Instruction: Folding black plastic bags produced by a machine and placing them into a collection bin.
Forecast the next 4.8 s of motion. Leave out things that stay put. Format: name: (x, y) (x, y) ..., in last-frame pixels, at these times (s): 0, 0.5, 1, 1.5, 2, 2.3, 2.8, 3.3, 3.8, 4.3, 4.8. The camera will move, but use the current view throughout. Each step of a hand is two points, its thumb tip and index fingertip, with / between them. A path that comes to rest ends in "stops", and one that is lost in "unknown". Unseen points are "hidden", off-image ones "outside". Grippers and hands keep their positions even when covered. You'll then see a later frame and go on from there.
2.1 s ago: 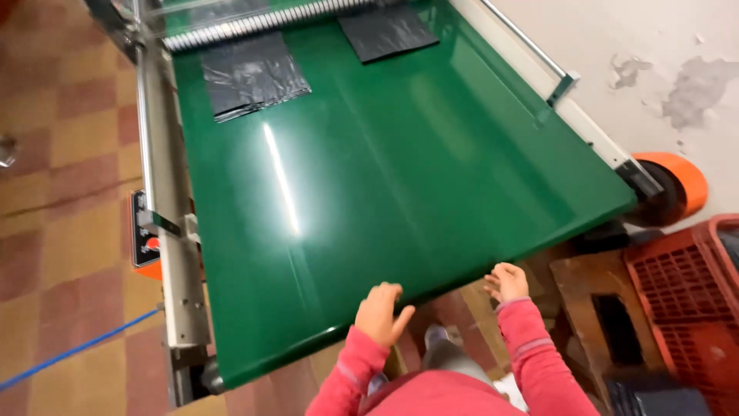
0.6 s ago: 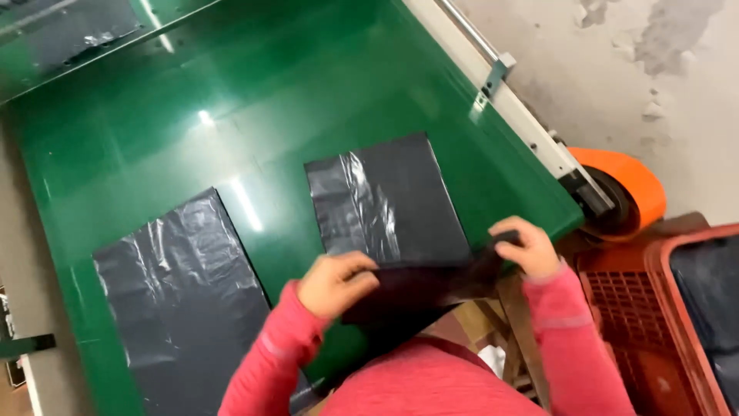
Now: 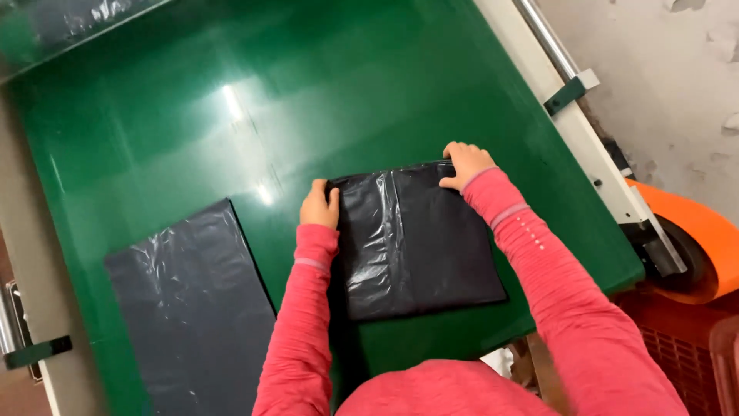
black plastic bag: (416, 240) (407, 264) (420, 272) (446, 280) (454, 328) stops
black plastic bag: (194, 318) (194, 318) (194, 318) (194, 318) (194, 318) (194, 318) outside (247, 332) (244, 355) (263, 351) (258, 368)
left hand: (340, 196)/(327, 187) (311, 233)/(363, 228) (373, 316)/(372, 303) (415, 261)/(420, 281) outside outside outside outside outside/(85, 415) (105, 408)/(166, 372) outside
right hand: (440, 183)/(444, 156) (464, 272)/(456, 267) (445, 316)/(437, 296) (466, 307)/(456, 295) (449, 410)/(455, 400) outside outside (231, 328)/(232, 327) (216, 325)/(218, 299) outside outside

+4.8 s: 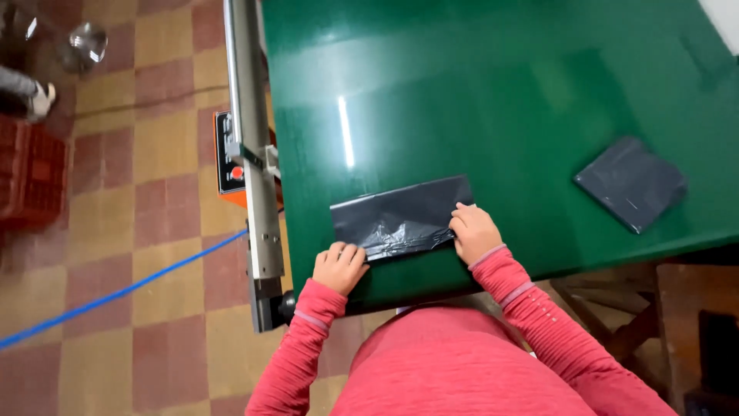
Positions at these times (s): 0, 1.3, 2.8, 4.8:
black plastic bag: (632, 184) (629, 200) outside hidden
black plastic bag: (402, 220) (676, 198) outside outside
left hand: (367, 267)/(361, 249) (643, 176)/(625, 169) outside (410, 341)/(397, 324)
right hand: (454, 238)/(450, 226) (679, 212)/(723, 210) outside (567, 301)/(543, 295)

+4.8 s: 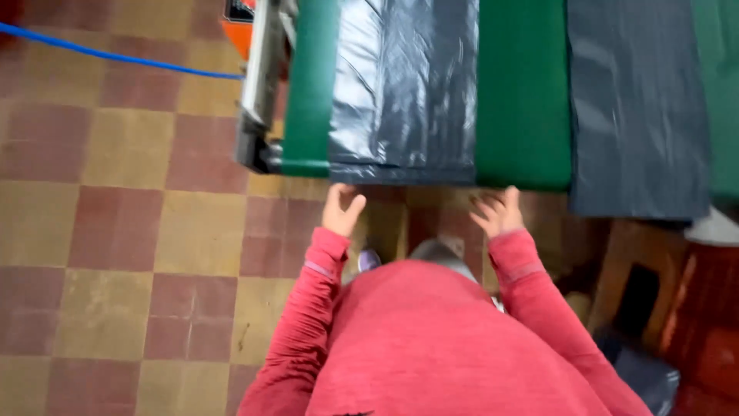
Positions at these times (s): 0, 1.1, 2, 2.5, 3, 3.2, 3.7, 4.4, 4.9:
black plastic bag: (404, 87) (462, 75) (454, 86) (456, 77) (457, 84) (470, 84) (493, 95) (444, 76) (444, 76)
black plastic bag: (637, 104) (637, 104) (637, 104) (637, 104) (637, 104) (637, 104) (637, 104) (646, 98) (646, 48)
left hand: (367, 202)/(357, 189) (395, 180)/(403, 164) (398, 34)/(380, 20) (356, 62)/(392, 61) (409, 123)/(414, 100) (417, 116)/(422, 107) (472, 69)/(461, 79) (623, 171)/(645, 162) outside
right hand: (517, 197)/(497, 195) (526, 178)/(520, 176) (484, 25)/(488, 1) (523, 90)/(519, 75) (511, 110)/(508, 100) (491, 117)/(486, 97) (521, 119)/(511, 115) (611, 229)/(600, 219) outside

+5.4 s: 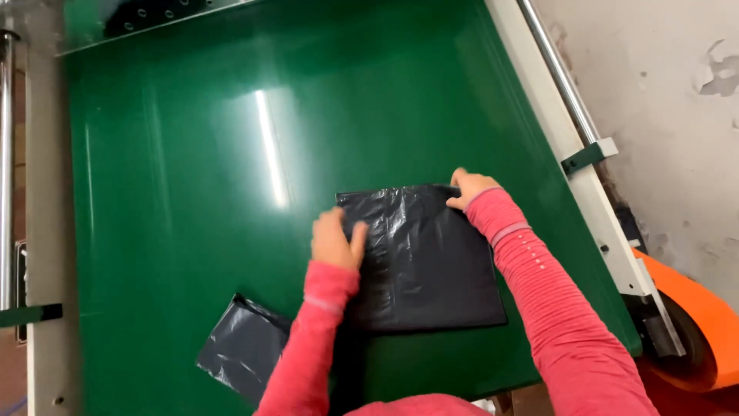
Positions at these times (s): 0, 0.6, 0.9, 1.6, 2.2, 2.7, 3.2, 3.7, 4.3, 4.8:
black plastic bag: (244, 348) (244, 348) (244, 348) (244, 348) (284, 345) (317, 336) outside outside hidden hidden
black plastic bag: (421, 257) (413, 298) (414, 300) (464, 324) (291, 331) (322, 332) outside outside outside outside
left hand: (364, 223)/(346, 213) (330, 288)/(346, 270) (368, 334)/(371, 322) (430, 312)/(416, 301) (240, 350)/(225, 347) (287, 333)/(273, 319) outside outside outside outside
right hand: (449, 198)/(458, 175) (481, 323)/(472, 314) (417, 359)/(408, 326) (471, 354)/(469, 348) (306, 358)/(315, 326) (322, 354)/(346, 327) outside outside outside outside

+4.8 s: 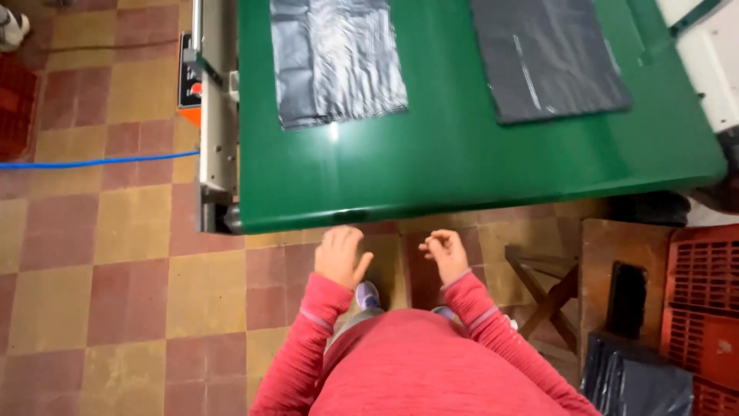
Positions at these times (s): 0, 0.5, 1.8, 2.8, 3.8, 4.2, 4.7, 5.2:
black plastic bag: (337, 58) (329, 110) (354, 113) (407, 137) (388, 137) stops
black plastic bag: (548, 55) (548, 55) (548, 55) (548, 55) (548, 55) (641, 62) (563, 83) (566, 70)
left hand: (372, 256)/(366, 237) (295, 231)/(294, 208) (321, 115)/(311, 108) (376, 178)/(369, 176) (554, 211)/(583, 203) (577, 164)/(595, 152) (509, 50)/(497, 50) (523, 55)/(515, 63)
right hand: (429, 244)/(430, 237) (424, 214)/(431, 217) (378, 84)/(381, 68) (387, 197)/(379, 179) (593, 239)/(567, 230) (687, 186)/(684, 161) (614, 42)/(629, 27) (590, 56)/(596, 41)

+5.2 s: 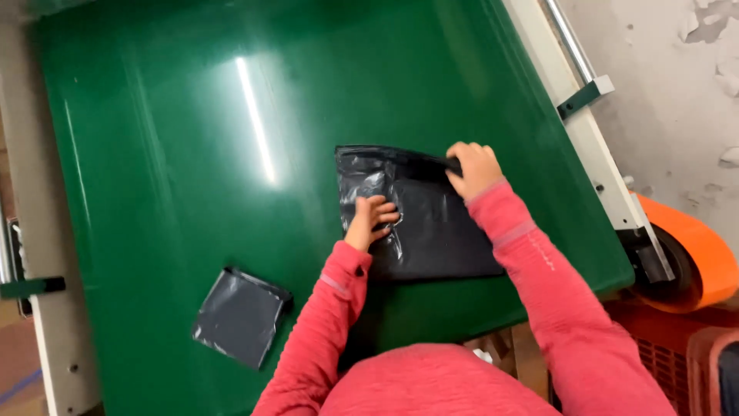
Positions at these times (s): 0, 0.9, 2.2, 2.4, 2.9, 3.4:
black plastic bag: (240, 317) (240, 317) (255, 323) (251, 332) outside outside
black plastic bag: (421, 211) (422, 261) (291, 286) (285, 299) outside outside
left hand: (371, 198)/(373, 191) (407, 317)/(404, 307) (221, 322)/(198, 315) (224, 328)/(202, 315) outside outside
right hand: (449, 179)/(451, 163) (406, 331)/(398, 307) (270, 327)/(277, 305) (260, 333)/(286, 303) outside outside

